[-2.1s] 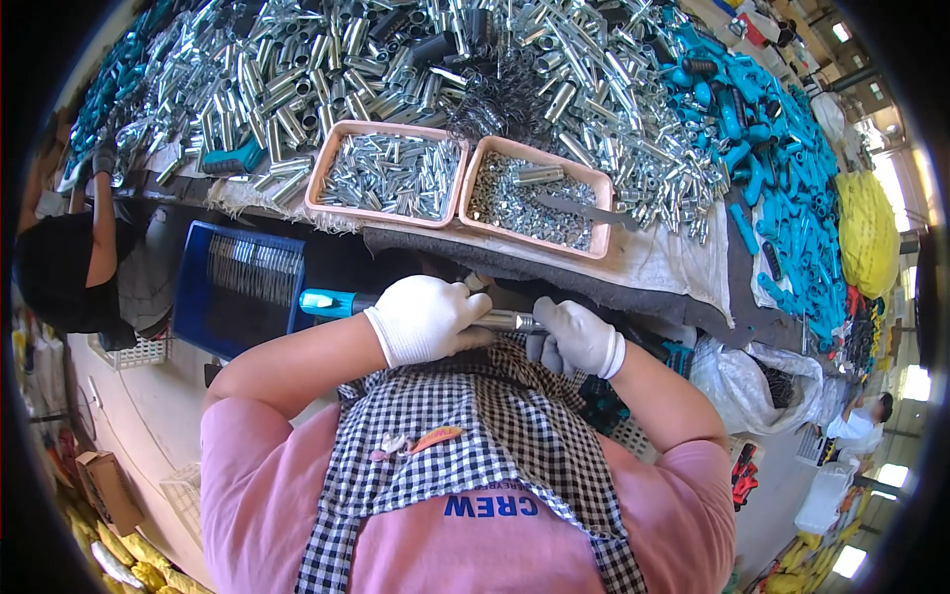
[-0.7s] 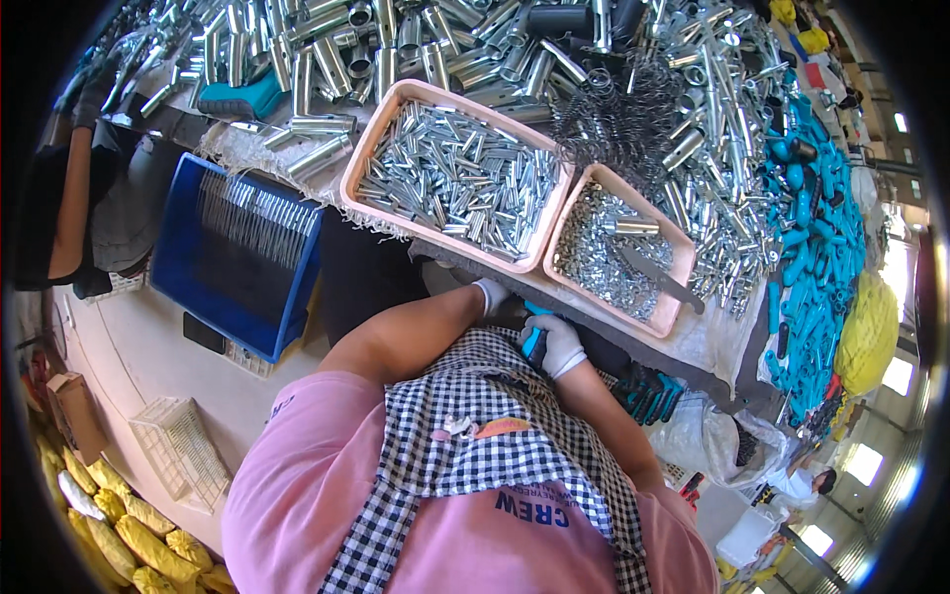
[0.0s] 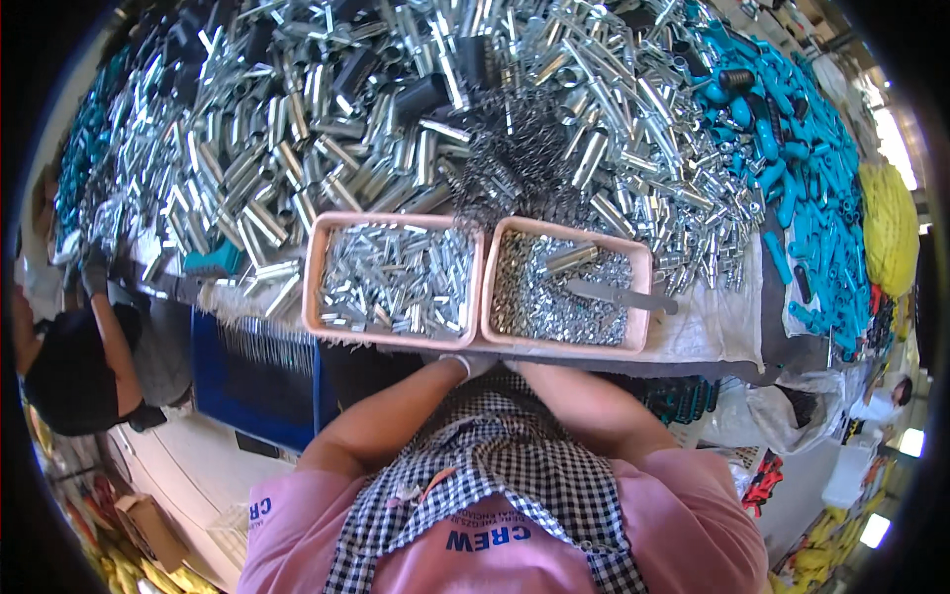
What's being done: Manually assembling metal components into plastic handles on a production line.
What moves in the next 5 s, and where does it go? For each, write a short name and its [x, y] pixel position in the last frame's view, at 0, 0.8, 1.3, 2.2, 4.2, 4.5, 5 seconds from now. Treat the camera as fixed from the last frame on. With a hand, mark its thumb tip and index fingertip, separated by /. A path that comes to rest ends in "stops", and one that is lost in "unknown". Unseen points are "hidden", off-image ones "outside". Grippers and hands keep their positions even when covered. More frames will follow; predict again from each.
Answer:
steel cylinder body: [572, 260] [572, 260] [572, 260] [572, 260] [654, 319] [613, 334] [584, 317]
left hand: [508, 368]/[513, 357] [488, 345]/[501, 344] [496, 312]/[527, 320] [568, 400]/[560, 384] [493, 222]/[445, 193] [472, 222]/[444, 195] [446, 217]/[418, 192]
right hand: [467, 314]/[463, 310] [474, 345]/[469, 339] [582, 433]/[587, 405] [683, 370]/[697, 356] [669, 327]/[659, 305] [650, 365]/[613, 361] [610, 371]/[589, 334]

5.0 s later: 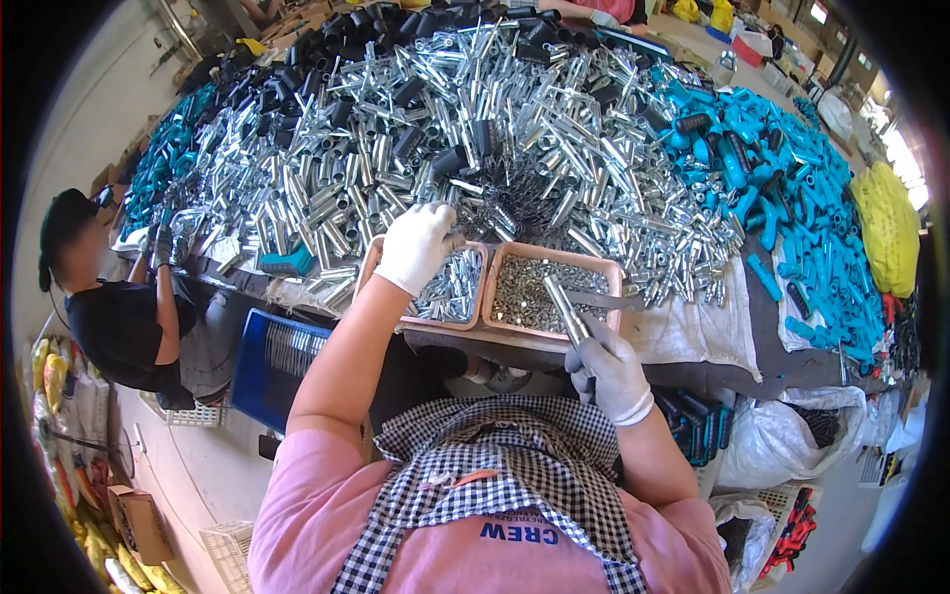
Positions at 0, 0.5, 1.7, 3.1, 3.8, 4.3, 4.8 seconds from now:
steel cylinder body: [567, 315] [562, 333] [504, 383] [456, 393] [535, 378] [542, 380] [539, 397]
dark coil spring: [454, 227] [426, 258] hidden hidden hidden hidden hidden
thin steel rod: hidden hidden hidden [424, 350] [443, 343] [459, 345] [460, 355]
left hand: [464, 241]/[445, 222] [433, 266]/[443, 253] [325, 357]/[318, 357] [420, 348]/[429, 336] [422, 308]/[416, 300] [419, 306]/[415, 306] [430, 327]/[429, 335]
right hand: [583, 344]/[568, 322] [571, 354]/[568, 330] [503, 396]/[503, 382] [467, 409]/[455, 401] [537, 401]/[543, 376] [544, 401]/[552, 374] [547, 416]/[552, 393]

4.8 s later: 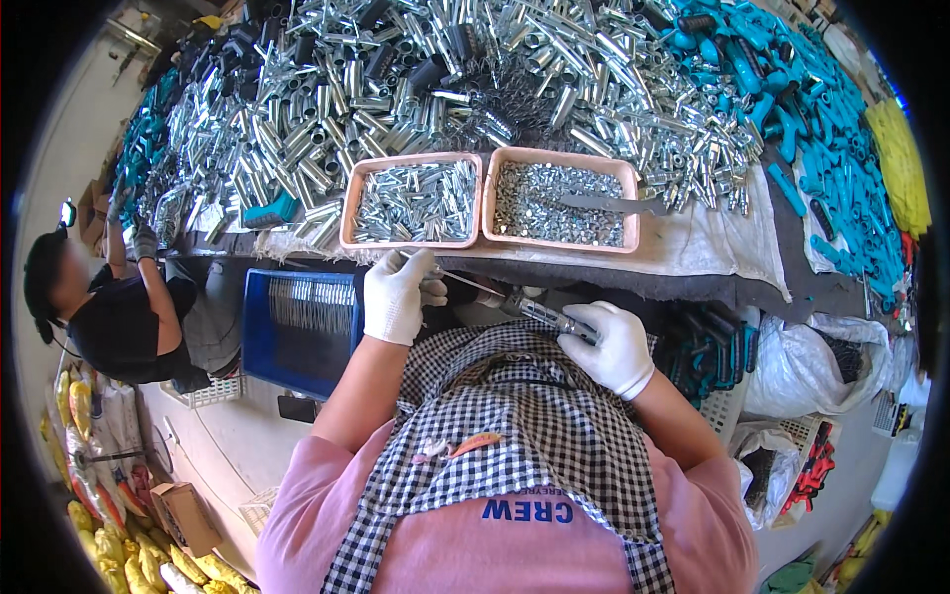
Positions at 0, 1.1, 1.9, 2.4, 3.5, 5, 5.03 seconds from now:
steel cylinder body: [555, 319] [576, 308] [733, 228] [737, 214] [733, 210] [623, 259] [622, 259]
thin steel rod: [463, 279] [520, 281] hidden hidden hidden hidden hidden
teal slotted plastic sleeve: hidden hidden hidden hidden [618, 23] [495, 152] [496, 152]
left hand: [425, 252]/[427, 261] [518, 273]/[531, 283] [718, 112]/[700, 85] [713, 98]/[715, 61] [610, 41]/[599, 32] [523, 169]/[539, 147] [522, 168]/[535, 151]
right hand: [566, 340]/[569, 313] [580, 327]/[590, 300] [728, 237]/[734, 226] [731, 223]/[731, 212] [729, 214]/[727, 204] [627, 286]/[631, 267] [625, 287]/[629, 267]

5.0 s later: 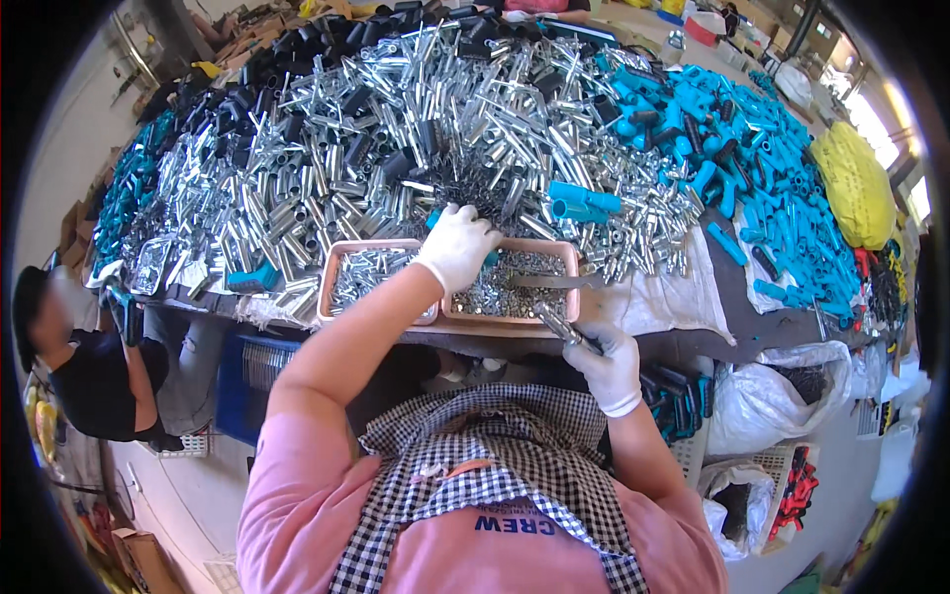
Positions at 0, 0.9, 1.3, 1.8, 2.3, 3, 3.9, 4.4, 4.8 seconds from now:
steel cylinder body: [566, 328] [529, 348] [505, 357] [512, 391] [512, 389] hidden hidden hidden hidden
teal slotted plastic sleeve: [457, 238] [410, 227] [420, 324] [452, 385] [459, 386] [475, 369] [486, 369] [495, 380] [483, 385]
left hand: [479, 252]/[491, 237] [418, 221]/[410, 188] [403, 330]/[393, 301] [432, 403]/[440, 357] [439, 404]/[446, 370] [440, 361]/[454, 341] [470, 362]/[465, 358] [473, 386]/[475, 376] [474, 408]/[474, 364]
right hand: [569, 351]/[573, 335] [539, 366]/[536, 349] [512, 377]/[517, 353] [498, 406]/[503, 380] [496, 409]/[500, 381] [471, 391]/[478, 368] [486, 388]/[495, 371] [487, 396]/[501, 378] [504, 406]/[503, 370]

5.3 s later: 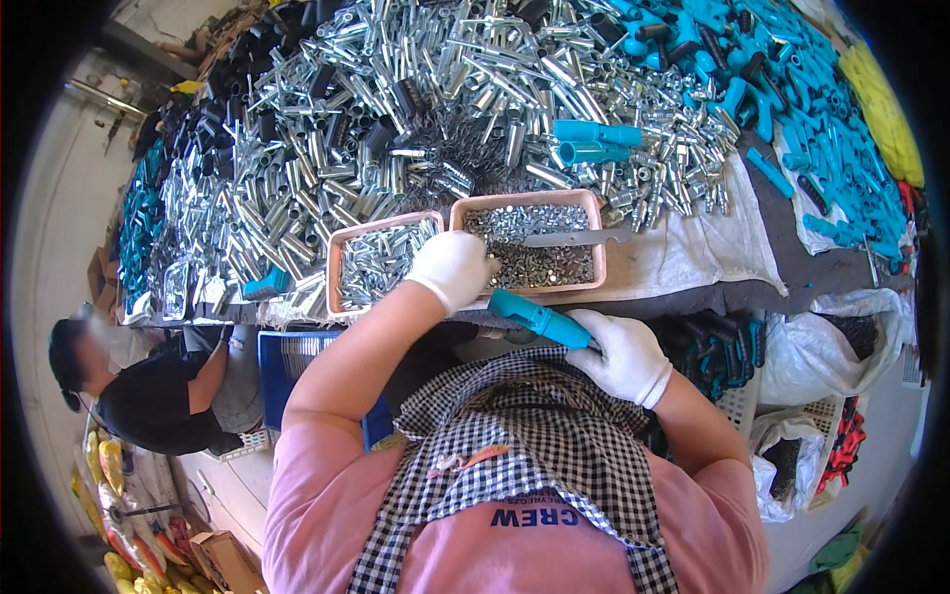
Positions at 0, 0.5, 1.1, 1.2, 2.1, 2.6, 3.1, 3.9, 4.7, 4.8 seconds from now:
steel cylinder body: hidden hidden hidden hidden hidden [583, 373] [571, 390] hidden [559, 376] [554, 381]
teal slotted plastic sleeve: [540, 319] [540, 308] [531, 340] [527, 354] [572, 285] [534, 296] [520, 329] [502, 339] [501, 305] [499, 316]
black grip sleeve: [405, 98] [405, 98] [405, 98] [405, 98] [405, 98] [405, 98] [405, 98] [405, 98] [450, 236] [453, 253]
left hand: [498, 273]/[477, 267] [484, 241]/[474, 243] [505, 349]/[512, 323] [501, 363]/[518, 328] [497, 250]/[486, 252] [463, 258]/[472, 251] [503, 334]/[500, 323] [486, 363]/[488, 327] [420, 218]/[437, 202] [430, 242]/[447, 225]
right hand: [569, 357]/[570, 320] [571, 345]/[573, 310] [546, 365]/[548, 329] [549, 378]/[546, 340] [589, 326]/[577, 281] [563, 324]/[540, 295] [541, 352]/[511, 320] [524, 375]/[509, 315] [541, 324]/[502, 302] [532, 330]/[496, 310]

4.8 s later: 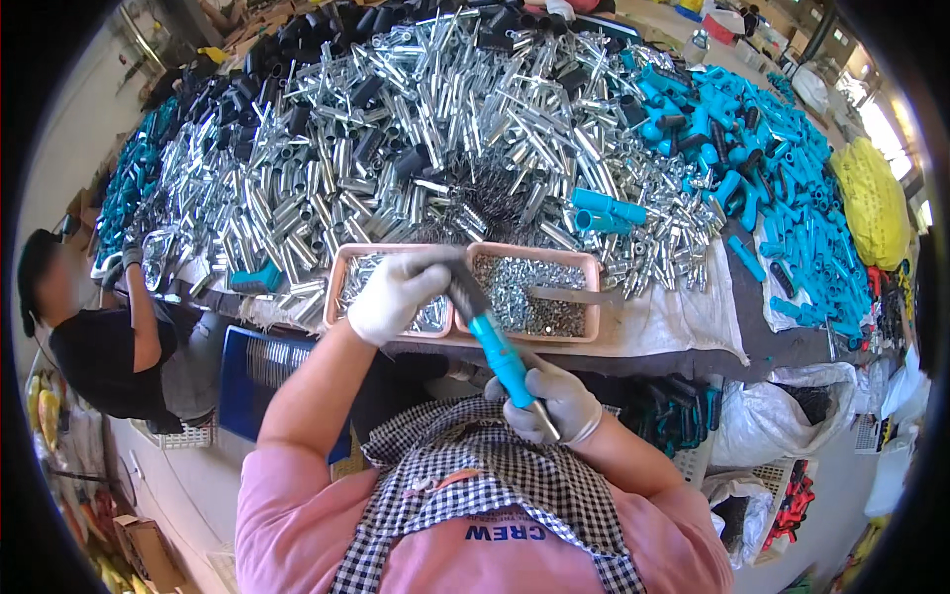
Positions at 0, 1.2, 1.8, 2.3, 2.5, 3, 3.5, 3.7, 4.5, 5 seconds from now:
teal slotted plastic sleeve: [500, 356] [469, 368] [478, 348] [475, 340] [483, 343] [473, 375] [463, 406] hidden hidden hidden
black grip sleeve: [465, 291] [490, 345] [496, 335] [488, 330] [505, 327] [504, 386] [498, 397] [483, 357] [482, 390] [487, 414]
teal pistol-grip handle: hidden hidden hidden [729, 202] [748, 209] [596, 387] [557, 408] [560, 394] [543, 381] [550, 414]
left hand: [447, 277]/[462, 264] [497, 383]/[484, 348] [513, 364]/[493, 333] [515, 359]/[495, 333] [515, 356]/[499, 326] [466, 395]/[472, 372] [460, 415]/[466, 387] [444, 354]/[445, 338] [466, 405]/[461, 380] [472, 415]/[469, 388]
right hand: [532, 372]/[496, 351] [583, 294]/[565, 289] [724, 200]/[720, 181] [735, 230]/[746, 190] [740, 226]/[751, 206] [593, 400]/[569, 382] [549, 429]/[525, 394] [562, 358]/[526, 365] [584, 399]/[557, 353] [578, 395]/[541, 365]

